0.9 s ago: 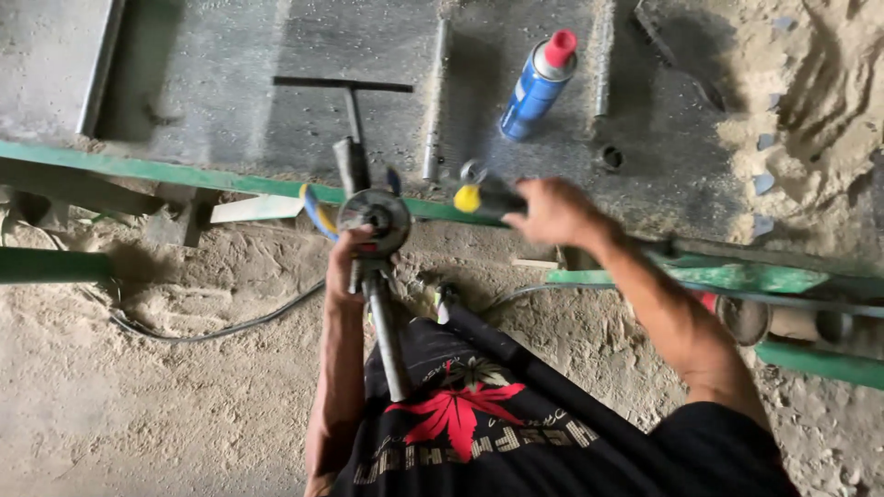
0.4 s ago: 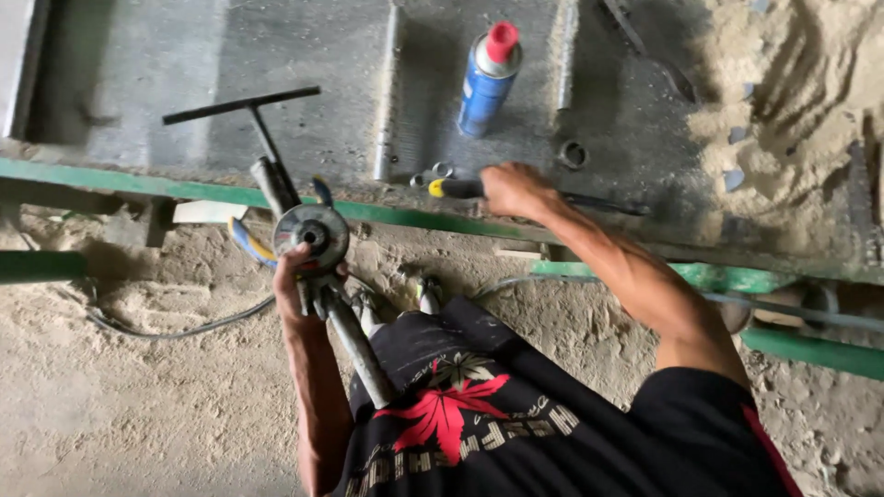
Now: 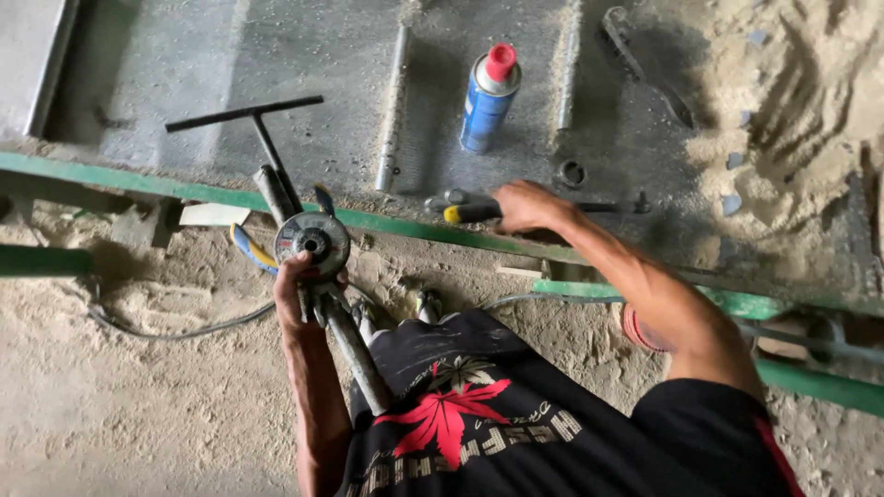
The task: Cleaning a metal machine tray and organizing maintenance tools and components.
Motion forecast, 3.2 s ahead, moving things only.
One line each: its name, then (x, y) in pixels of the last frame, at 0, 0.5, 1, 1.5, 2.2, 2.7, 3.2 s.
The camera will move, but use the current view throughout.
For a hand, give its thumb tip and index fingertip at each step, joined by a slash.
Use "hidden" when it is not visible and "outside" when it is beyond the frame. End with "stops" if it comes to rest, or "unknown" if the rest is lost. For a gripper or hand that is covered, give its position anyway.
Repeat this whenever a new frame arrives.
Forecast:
bundle of T-handle wrench, grinding disc, pliers and metal pipe: (312, 246) (305, 241) (289, 249) (246, 269) (237, 268) (240, 270) (244, 280)
bunch of yellow-tipped black-handled tool and ring spanners: (525, 210) (570, 216) (487, 201) (427, 178) (432, 177) (482, 187) (605, 191)
left hand: (303, 254)/(325, 241) (297, 250)/(322, 238) (281, 261)/(303, 244) (238, 281)/(263, 264) (228, 282)/(252, 262) (231, 283)/(257, 270) (238, 292)/(260, 278)
right hand: (502, 229)/(506, 214) (557, 231)/(533, 203) (454, 213)/(463, 202) (397, 173)/(408, 166) (398, 175)/(399, 151) (458, 205)/(447, 186) (573, 200)/(567, 171)

